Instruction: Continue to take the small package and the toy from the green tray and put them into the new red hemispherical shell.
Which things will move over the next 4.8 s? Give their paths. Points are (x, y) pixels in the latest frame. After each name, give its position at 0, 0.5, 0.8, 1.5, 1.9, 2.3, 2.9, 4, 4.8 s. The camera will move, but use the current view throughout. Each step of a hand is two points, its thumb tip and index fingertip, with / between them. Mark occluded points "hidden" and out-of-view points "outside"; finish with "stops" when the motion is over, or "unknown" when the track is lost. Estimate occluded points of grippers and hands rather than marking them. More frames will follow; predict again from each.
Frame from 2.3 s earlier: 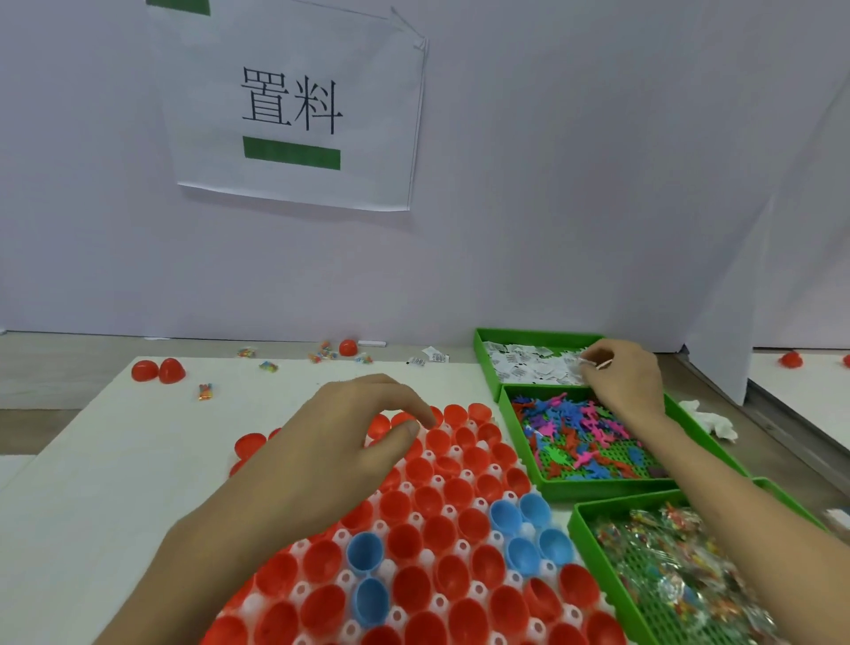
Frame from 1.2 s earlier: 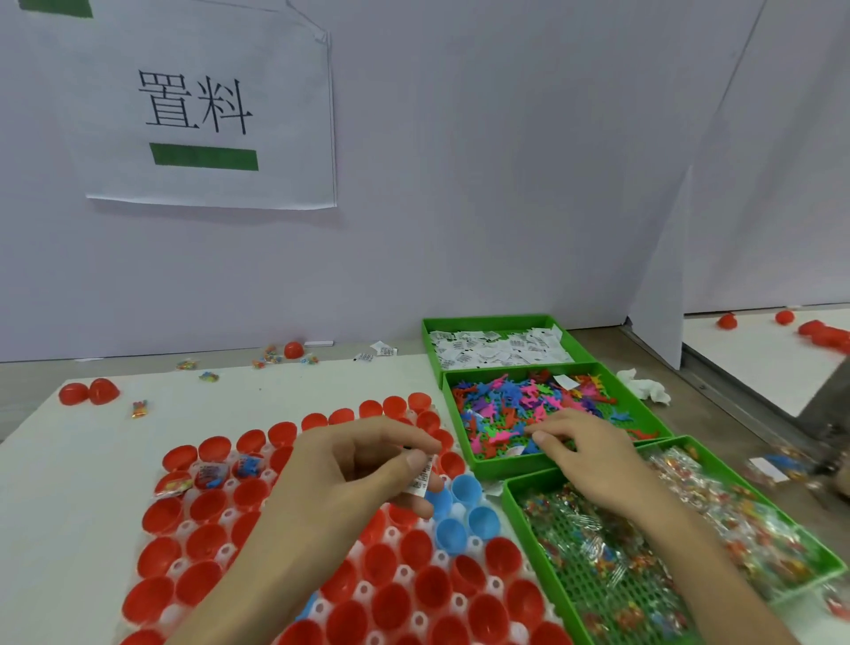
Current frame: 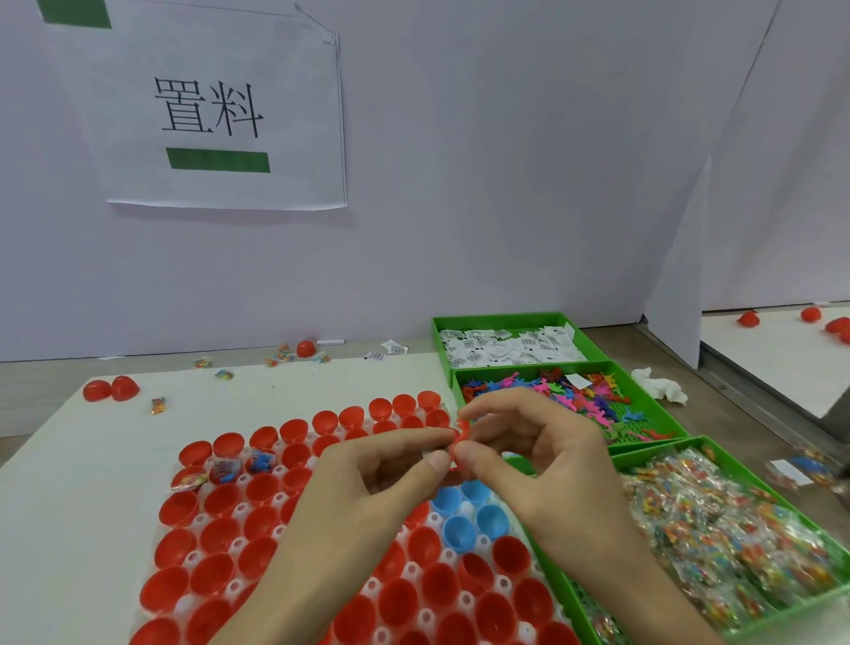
small white paper packet: (446, 455) (442, 454) (423, 445) (439, 446) (465, 475) (453, 476) (451, 461) (284, 439) (283, 449)
small red plastic toy: (460, 432) (443, 446) (417, 443) (435, 444) (462, 475) (450, 475) (447, 464) (286, 431) (288, 435)
clear packet of colorful candy: hidden hidden hidden hidden (474, 447) (463, 466) (455, 472) hidden hidden
left hand: (450, 458)/(466, 433) (447, 465)/(461, 418) (418, 449)/(438, 404) (434, 463)/(448, 447) (457, 488)/(467, 437) (450, 480)/(427, 384) (453, 470)/(454, 466) (242, 451)/(290, 405) (247, 441)/(295, 406)
right hand: (455, 448)/(459, 412) (467, 434)/(473, 440) (535, 502)/(532, 491) (531, 490)/(536, 480) (484, 443)/(470, 402) (458, 458)/(445, 434) (453, 465)/(451, 437) (303, 446)/(274, 430) (298, 446)/(278, 436)

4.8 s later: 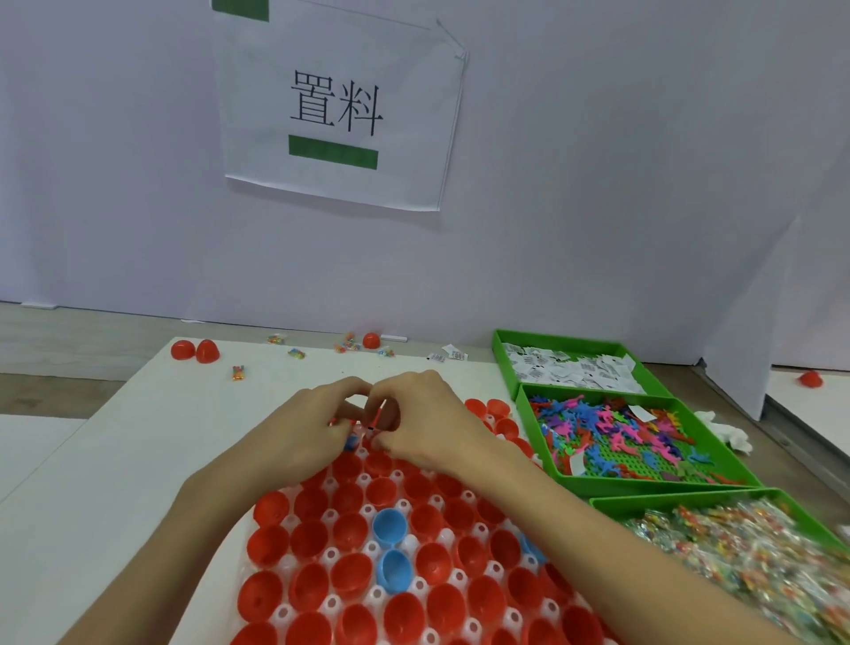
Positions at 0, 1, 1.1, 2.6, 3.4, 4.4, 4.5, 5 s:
small white paper packet: hidden (580, 352) (583, 340) (545, 456) (542, 453) (539, 464) (543, 461) (545, 459)
small blue plastic toy: hidden hidden hidden hidden (618, 420) (545, 454) stops
left hand: (338, 420)/(384, 393) (399, 386)/(434, 363) (407, 389)/(440, 365) (534, 446)/(569, 448) (536, 447)/(561, 423) (540, 458)/(557, 457) stops
right hand: (383, 432)/(365, 419) (590, 350)/(586, 355) (584, 338)/(588, 345) (616, 439)/(606, 456) (625, 424)/(619, 412) (539, 466)/(543, 427) (553, 454)/(554, 419) (632, 553)/(625, 535)

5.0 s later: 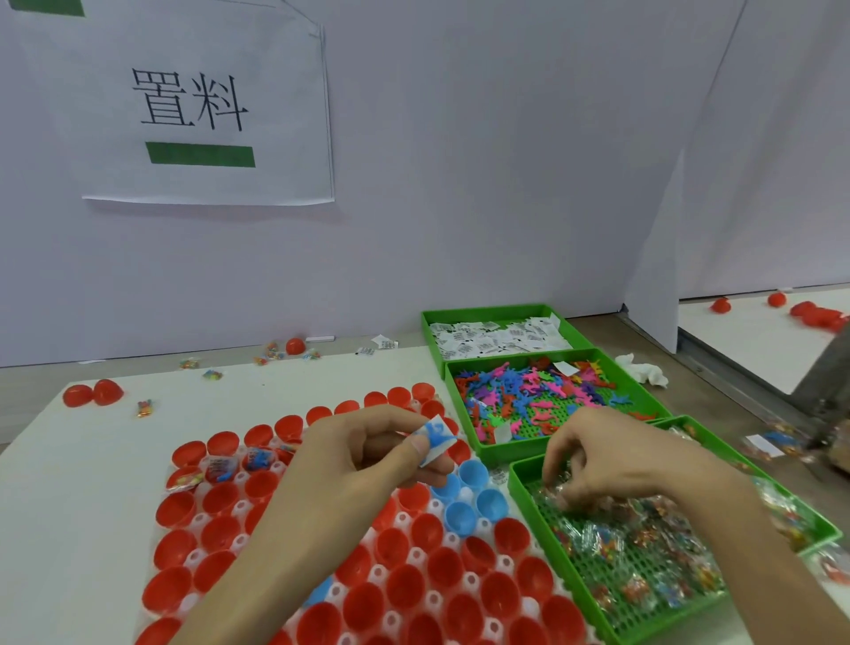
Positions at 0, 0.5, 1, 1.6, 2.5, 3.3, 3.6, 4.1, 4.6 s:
small white paper packet: (436, 440) (443, 445) (453, 446) (444, 438) (416, 451) (313, 430) (319, 441) stops
small blue plastic toy: (436, 434) (444, 438) (454, 441) (445, 434) (420, 447) (310, 431) (317, 441) stops
clear packet of colorful candy: (558, 497) (553, 493) (477, 422) (448, 449) (416, 458) hidden hidden hidden hidden
left hand: (425, 437)/(444, 437) (433, 440)/(451, 442) (445, 442)/(472, 440) (442, 440)/(469, 423) (413, 448)/(403, 474) (258, 367)/(265, 377) (255, 363)/(263, 372) (267, 351)/(276, 383) (181, 370)/(200, 369)
right hand: (553, 506)/(546, 490) (550, 492)/(548, 495) (469, 443)/(473, 412) (448, 423)/(425, 416) (415, 463)/(405, 438) (304, 418)/(305, 418) (306, 435)/(310, 434) (308, 430)/(316, 420) (486, 335)/(498, 358)

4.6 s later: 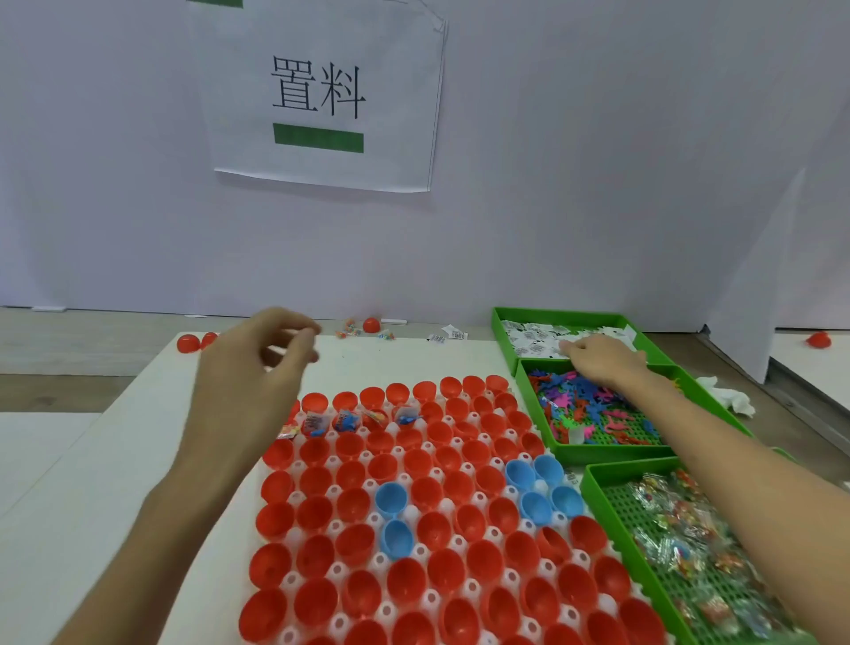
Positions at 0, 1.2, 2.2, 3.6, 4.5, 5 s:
tray of red and blue half shells: (425, 516) (421, 510) (402, 454) stops
small white paper packet: hidden (590, 337) (609, 361) (670, 528) (599, 481) (609, 478)
clear packet of colorful candy: hidden hidden hidden hidden (667, 482) (615, 470)
left hand: (306, 329)/(321, 330) (251, 471)/(260, 436) (321, 344)/(333, 326) (674, 539)/(710, 533) (595, 486)/(609, 454) (632, 488)/(650, 470)
right hand: (561, 337)/(569, 362) (591, 332)/(589, 334) (622, 354)/(627, 346) (657, 419)/(654, 408) (659, 462)/(664, 455) (601, 452)/(606, 445)

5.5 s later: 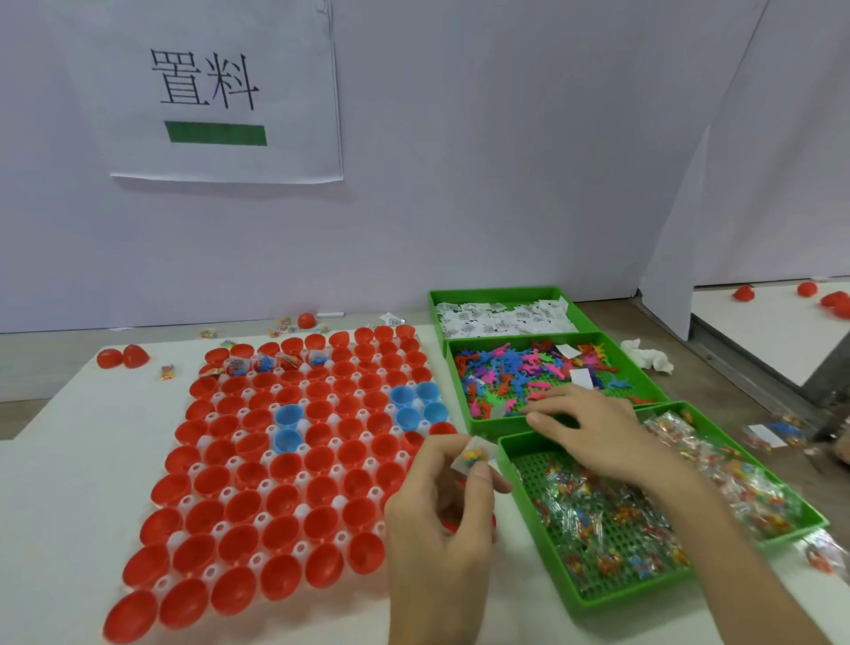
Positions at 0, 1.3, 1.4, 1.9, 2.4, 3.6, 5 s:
small white paper packet: (474, 457) (475, 447) (473, 447) (507, 396) hidden hidden (334, 353)
clear packet of colorful candy: (474, 455) (474, 446) (471, 446) (512, 402) hidden hidden (333, 355)
left hand: (488, 467)/(505, 463) (485, 457)/(461, 410) (485, 457)/(464, 435) (552, 502)/(552, 490) unknown
right hand: (526, 409)/(516, 408) (482, 421)/(468, 416) (476, 428)/(465, 424) (509, 395)/(511, 374) unknown

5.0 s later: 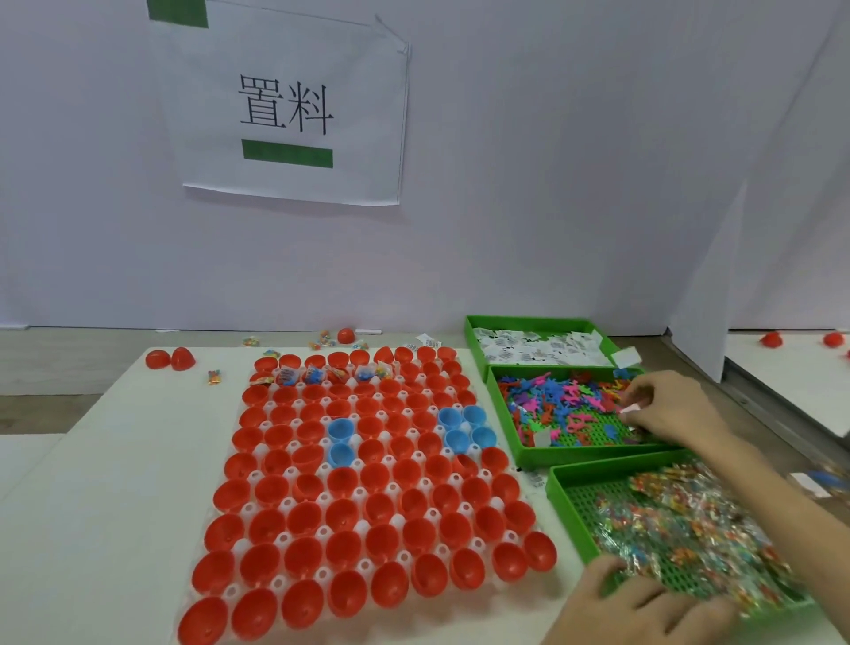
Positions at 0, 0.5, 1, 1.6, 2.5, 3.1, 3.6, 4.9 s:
small white paper packet: hidden (594, 414) (640, 542) (646, 570) (569, 490) (559, 478) (570, 490) (557, 481)
small red plastic toy: hidden hidden hidden hidden (560, 489) (564, 480) (578, 495) (554, 485)
clear packet of colorful candy: hidden hidden hidden hidden hidden hidden (612, 486) (567, 479)

